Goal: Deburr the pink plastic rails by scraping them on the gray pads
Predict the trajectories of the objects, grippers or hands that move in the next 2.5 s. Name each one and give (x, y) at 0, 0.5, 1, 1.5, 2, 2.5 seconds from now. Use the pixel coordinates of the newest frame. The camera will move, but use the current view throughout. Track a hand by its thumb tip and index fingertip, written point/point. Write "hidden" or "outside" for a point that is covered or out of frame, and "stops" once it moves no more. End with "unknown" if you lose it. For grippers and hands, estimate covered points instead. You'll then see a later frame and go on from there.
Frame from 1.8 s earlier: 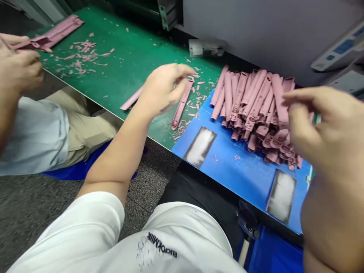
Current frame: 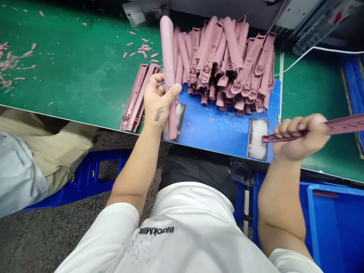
pink plastic rail: (169, 76) (139, 50) (154, 84) (147, 64) (163, 63) (169, 55)
pink plastic rail: (321, 129) (321, 124) (335, 140) (330, 123) (338, 101) (336, 79)
left hand: (175, 77)/(165, 78) (165, 77)/(158, 94) (164, 71)/(158, 91) (159, 70)/(156, 89) (157, 72)/(157, 88) (171, 70)/(168, 74)
right hand: (309, 120)/(302, 133) (298, 118)/(297, 138) (315, 105)/(306, 126) (321, 102)/(306, 121) (332, 103)/(310, 126) (300, 91)/(296, 100)

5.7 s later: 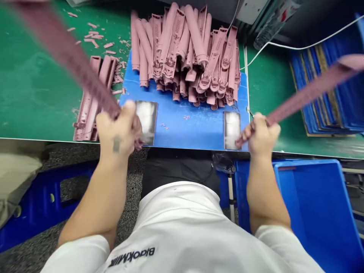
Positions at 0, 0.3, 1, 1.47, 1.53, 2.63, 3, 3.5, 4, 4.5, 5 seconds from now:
pink plastic rail: (85, 76) (78, 83) (55, 105) (56, 77) (61, 97) (128, 60) (101, 46) (47, 70) (85, 121) (88, 89) (93, 17)
pink plastic rail: (299, 100) (266, 160) (300, 137) (289, 125) (289, 132) (274, 78) (282, 83) (288, 112) (285, 126) (289, 106) (289, 82)
right hand: (263, 114)/(251, 131) (253, 125)/(241, 130) (272, 137)/(268, 130) (280, 107)/(269, 124) (278, 102)/(268, 122) (256, 80)/(252, 98) (273, 81)/(261, 103) (269, 100)/(257, 119) (262, 104)/(251, 119) (256, 96)/(247, 110) (259, 85)/(251, 102)

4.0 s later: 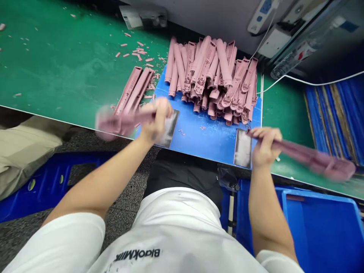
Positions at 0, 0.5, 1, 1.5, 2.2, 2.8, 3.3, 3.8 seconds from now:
pink plastic rail: (131, 118) (136, 94) (155, 46) (193, 54) (239, 64) hidden hidden hidden
pink plastic rail: (299, 152) (303, 134) (304, 113) (305, 115) (272, 78) (247, 80) stops
pink plastic rail: (126, 93) (126, 93) (126, 93) (126, 93) (126, 93) (126, 93) (106, 78) (63, 72)
pink plastic rail: (137, 91) (137, 91) (137, 91) (137, 91) (137, 91) (137, 91) (129, 96) (126, 88)
left hand: (163, 96)/(158, 120) (167, 89)/(167, 110) (176, 71)/(169, 99) unknown
right hand: (278, 129)/(264, 140) (272, 120)/(261, 130) (276, 111)/(266, 124) (278, 115)/(268, 127) (268, 69)/(266, 63) unknown

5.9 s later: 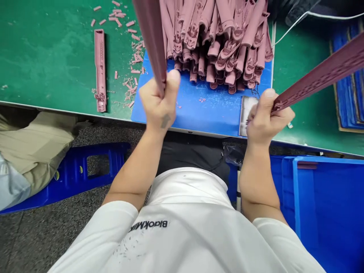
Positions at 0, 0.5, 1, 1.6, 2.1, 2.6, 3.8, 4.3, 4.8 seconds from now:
pink plastic rail: (154, 42) (101, 68) (97, 62) (99, 74) (122, 62) (88, 73) (103, 25) hidden hidden
pink plastic rail: (327, 89) (325, 95) (317, 104) (314, 120) (317, 118) (296, 120) (321, 50) (319, 100) (329, 96)
left hand: (174, 69)/(164, 103) (120, 70)/(123, 95) (126, 72)/(124, 96) (138, 70)/(130, 91) (156, 97)/(144, 117) (136, 98)/(143, 80) (130, 41)/(131, 72) unknown

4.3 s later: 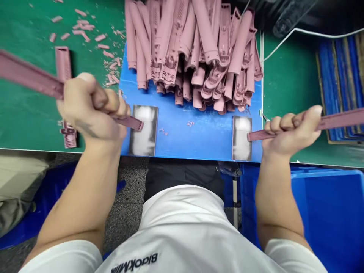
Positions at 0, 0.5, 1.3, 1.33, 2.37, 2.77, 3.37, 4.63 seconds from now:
pink plastic rail: hidden hidden (53, 40) (51, 55) (100, 36) (105, 35) (107, 19) outside
pink plastic rail: (316, 124) (325, 119) (335, 86) (335, 96) (307, 59) (307, 59) (318, 39) (329, 58)
right hand: (329, 84)/(302, 110) (335, 90)/(307, 110) (360, 87)/(300, 111) (356, 85)/(300, 111) (290, 70)/(283, 84) (289, 66)/(282, 81) (296, 55)/(276, 84) (304, 66)/(269, 97)

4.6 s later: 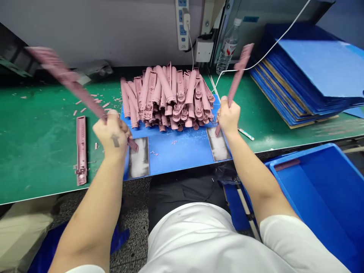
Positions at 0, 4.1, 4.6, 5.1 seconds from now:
pink plastic rail: (85, 97) (142, 94) stops
pink plastic rail: (234, 87) (157, 91) stops
pink plastic rail: hidden (126, 94) (109, 103) (68, 124)
left hand: (123, 111)/(120, 128) (130, 91)/(125, 95) unknown
right hand: (222, 94)/(220, 112) (208, 85)/(211, 95) (236, 128)/(237, 128) (209, 88)/(212, 93)

